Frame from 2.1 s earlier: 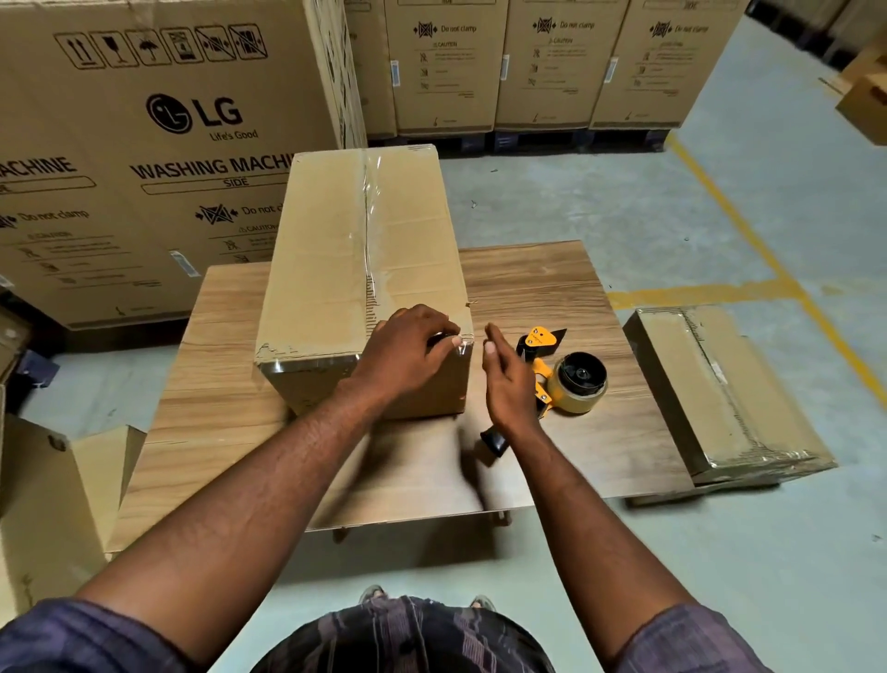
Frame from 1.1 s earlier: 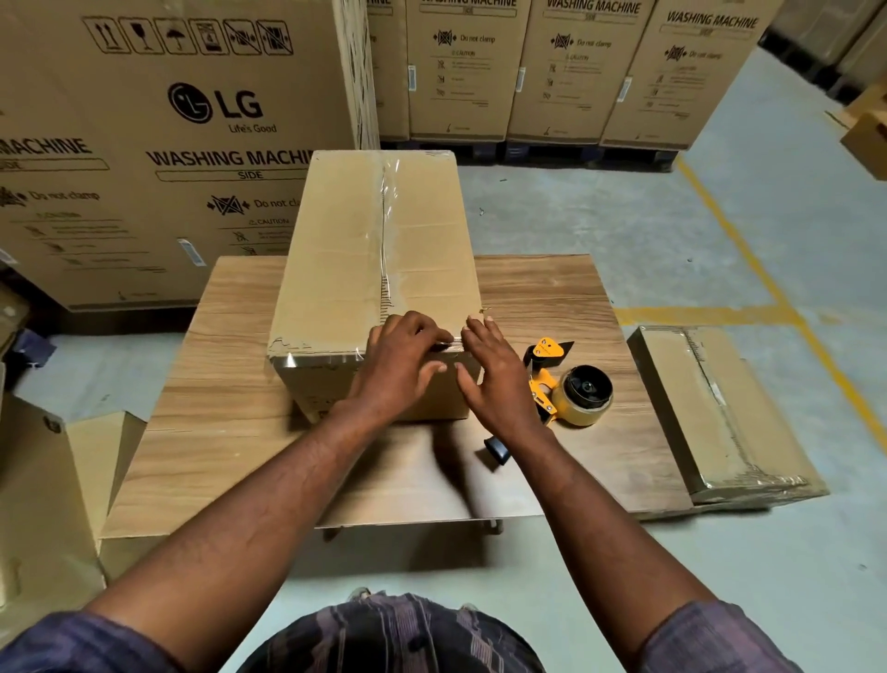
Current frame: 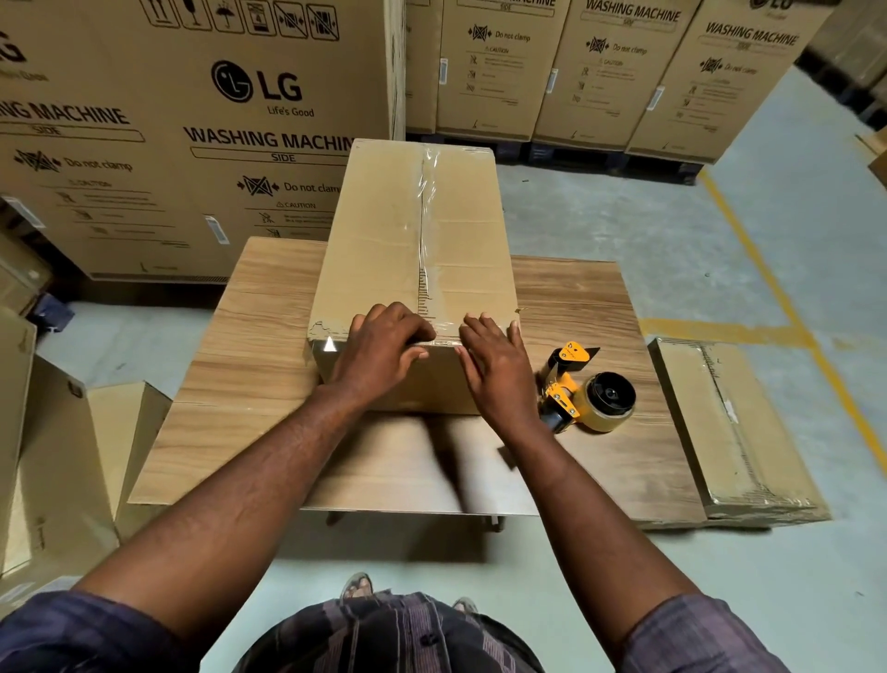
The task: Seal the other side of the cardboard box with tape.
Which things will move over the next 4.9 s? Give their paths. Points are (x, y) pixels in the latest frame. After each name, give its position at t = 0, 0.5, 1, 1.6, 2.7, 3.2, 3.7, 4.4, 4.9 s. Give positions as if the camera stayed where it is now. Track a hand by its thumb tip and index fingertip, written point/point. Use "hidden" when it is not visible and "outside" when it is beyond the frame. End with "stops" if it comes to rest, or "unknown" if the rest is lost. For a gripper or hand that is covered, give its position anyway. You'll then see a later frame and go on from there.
brown cardboard box with clear tape: (419, 254) (419, 254) (419, 254) (419, 254) (419, 254) (419, 254) (418, 252) (423, 248) (437, 248)
left hand: (423, 352)/(428, 333) (381, 357)/(387, 330) (360, 355)/(358, 328) (335, 342)/(331, 326) (310, 368)/(308, 333) (322, 317)/(304, 292) (360, 240)/(336, 224) (369, 203)/(337, 180) (375, 191)/(341, 162)
right hand: (465, 351)/(464, 329) (437, 358)/(438, 325) (408, 353)/(422, 314) (364, 343)/(367, 326) (320, 348)/(328, 314) (425, 294)/(443, 271) (467, 242)/(501, 246) (473, 206)/(494, 209) (495, 195)/(518, 203)

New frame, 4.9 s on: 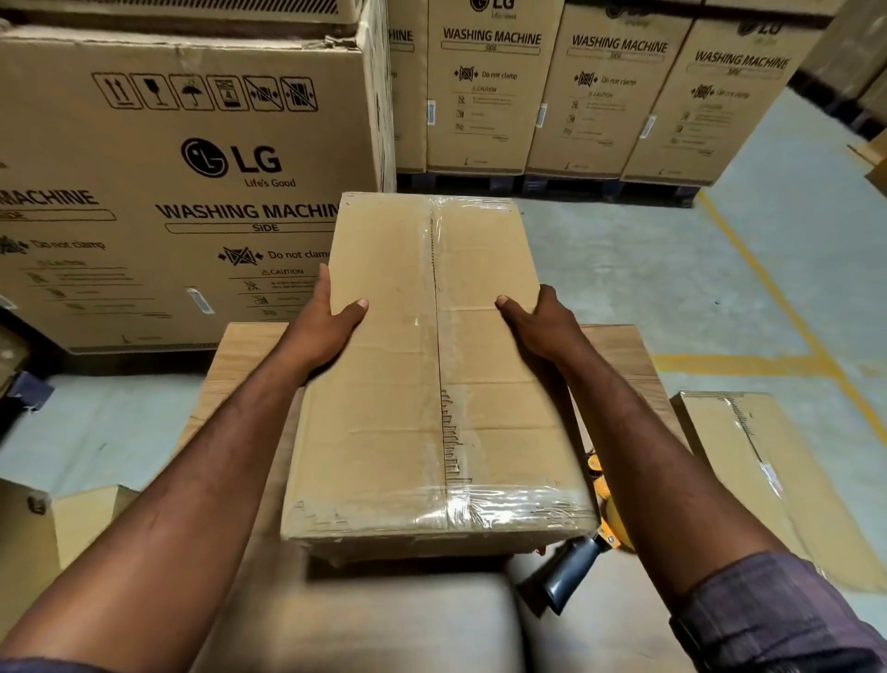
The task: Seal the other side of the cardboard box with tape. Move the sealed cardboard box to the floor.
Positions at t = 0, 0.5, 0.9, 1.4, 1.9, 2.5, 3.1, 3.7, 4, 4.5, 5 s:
brown cardboard box with clear tape: (438, 361) (451, 471) (549, 623) outside outside outside outside outside outside (849, 472) (839, 468)
left hand: (362, 301)/(320, 266) (343, 412)/(294, 347) (432, 578)/(355, 480) outside/(801, 611) outside outside outside outside/(880, 415) (873, 456)/(829, 427) (828, 473)/(795, 441) (825, 475)/(796, 449)
right hand: (503, 295)/(530, 296) (546, 393)/(577, 379) (681, 541)/(693, 500) outside outside outside outside outside outside outside (884, 461)/outside

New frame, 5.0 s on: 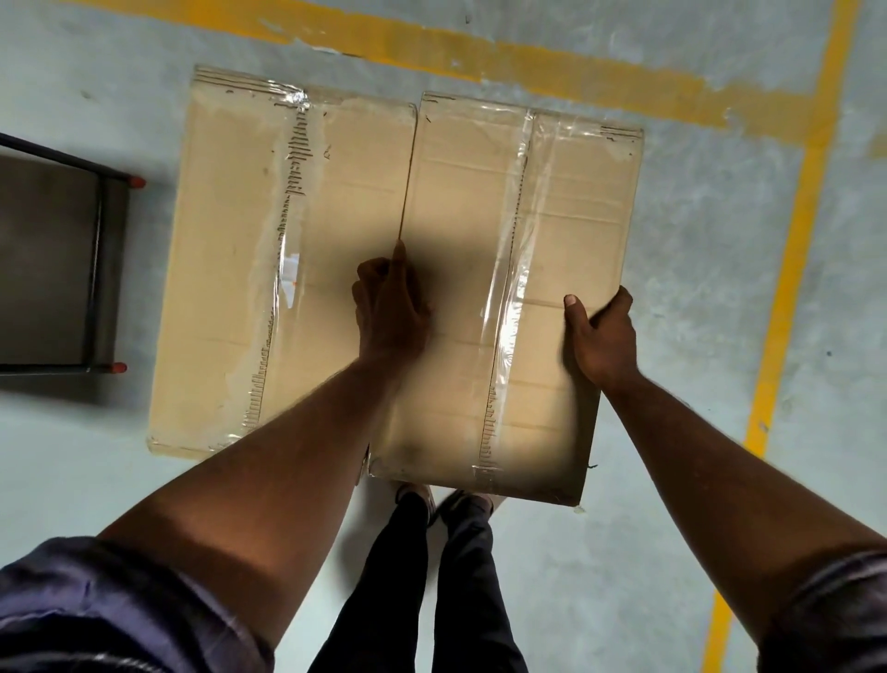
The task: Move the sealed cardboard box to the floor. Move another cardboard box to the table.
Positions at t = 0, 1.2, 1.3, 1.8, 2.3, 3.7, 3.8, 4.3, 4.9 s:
brown cardboard box with clear tape: (509, 294) (499, 277) stops
left hand: (421, 299)/(392, 242) outside outside outside outside unknown
right hand: (572, 299)/(606, 293) outside outside outside outside unknown

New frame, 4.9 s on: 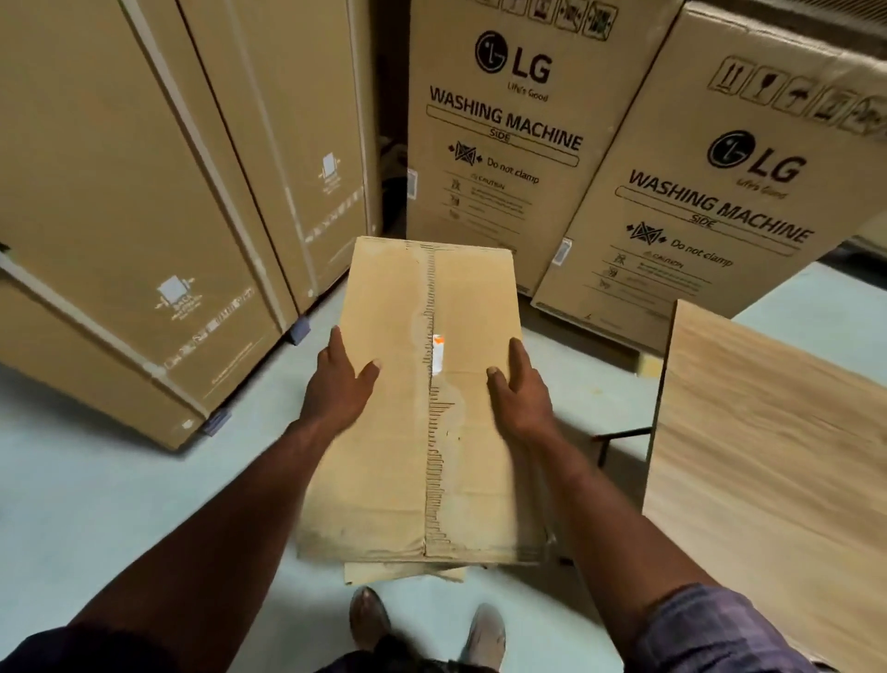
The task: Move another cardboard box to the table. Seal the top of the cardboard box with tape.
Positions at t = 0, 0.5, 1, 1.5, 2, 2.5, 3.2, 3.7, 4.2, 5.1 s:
brown cardboard box with white and orange sticker: (430, 395) (438, 403) (555, 443) (780, 568) outside outside outside outside outside outside
left hand: (375, 363)/(332, 329) (385, 357)/(345, 321) (522, 384)/(485, 334) (815, 528)/(746, 446) outside/(867, 443) outside outside outside outside outside
right hand: (492, 367)/(516, 340) (505, 373)/(532, 344) (660, 429)/(693, 399) outside outside outside outside outside outside outside

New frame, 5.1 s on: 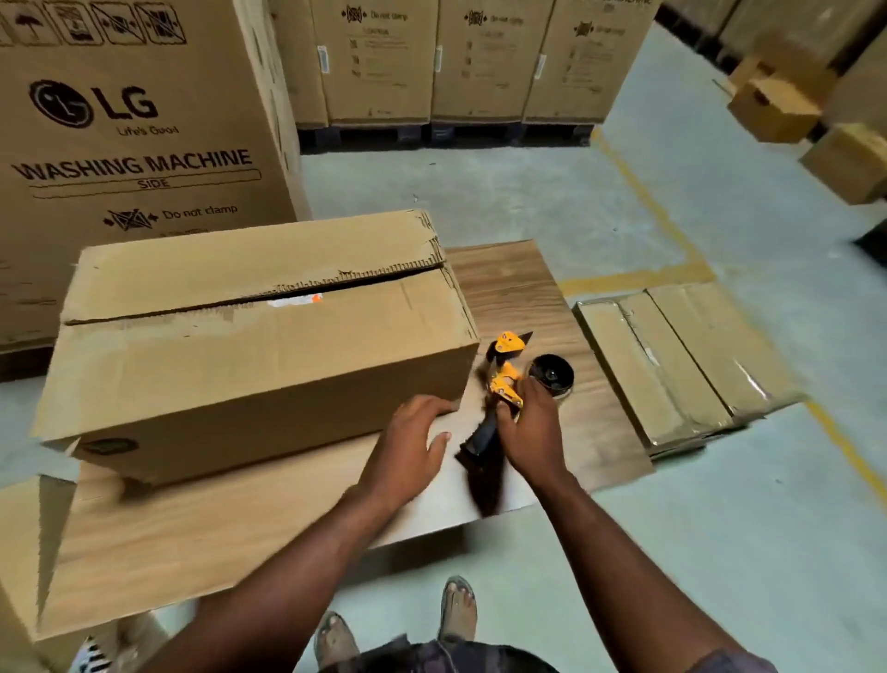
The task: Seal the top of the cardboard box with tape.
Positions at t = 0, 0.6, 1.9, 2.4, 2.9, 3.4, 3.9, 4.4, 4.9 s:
orange and black tape dispenser: (516, 386) (529, 391) (568, 300) (457, 255) (158, 253) (118, 269) (145, 279) (148, 280) (212, 274)
left hand: (441, 436)/(451, 407) (525, 452)/(540, 450) (498, 316)/(527, 326) (391, 305)/(399, 303) (94, 322)/(104, 313) (11, 327)/(18, 329) (81, 330)/(106, 338) (75, 350)/(72, 319) (62, 315)/(57, 310)
right hand: (501, 405)/(514, 396) (536, 401)/(543, 430) (576, 337)/(565, 351) (480, 300)/(482, 305) (174, 286)/(207, 275) (123, 285)/(165, 267) (151, 295)/(184, 277) (159, 309)/(181, 282) (227, 298)/(243, 273)

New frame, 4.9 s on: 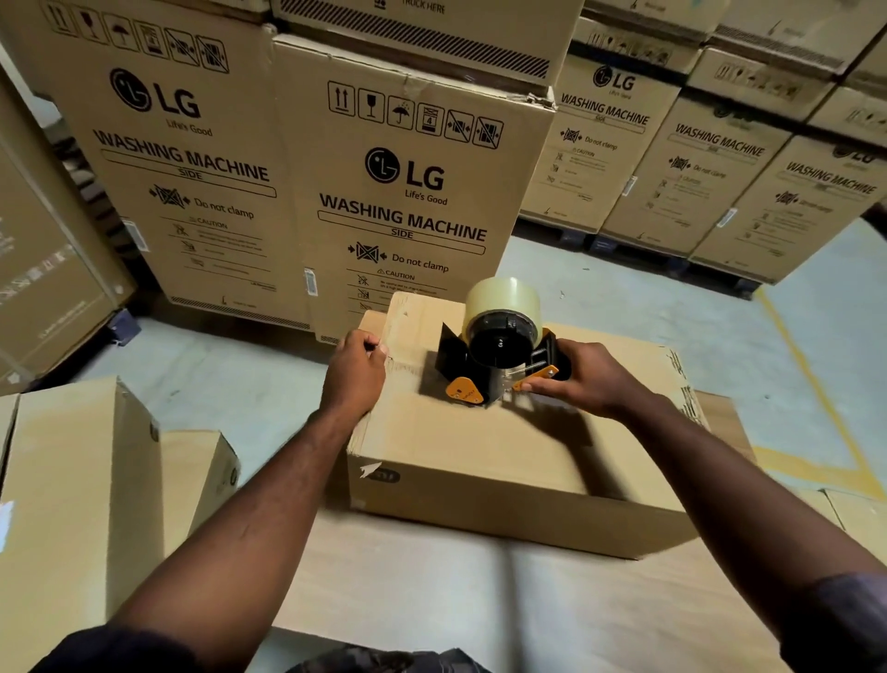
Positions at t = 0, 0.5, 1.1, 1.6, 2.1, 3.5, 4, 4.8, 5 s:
orange and black tape dispenser: (496, 351) (497, 354) (582, 373) (652, 391) (682, 397) (768, 432) (769, 430) (734, 466) (739, 466)
left hand: (380, 345)/(374, 338) (447, 392)/(437, 353) (552, 427)/(548, 388) (557, 433)/(542, 382) (643, 444)/(630, 394) (741, 476)/(693, 406) (740, 474)/(692, 406) stops
right hand: (525, 386)/(533, 365) (532, 387)/(545, 365) (616, 405)/(623, 378) (693, 422)/(695, 397) (718, 433)/(712, 406) (792, 462)/(790, 440) (795, 457)/(782, 439) (759, 486)/(772, 499) (746, 485)/(741, 513)

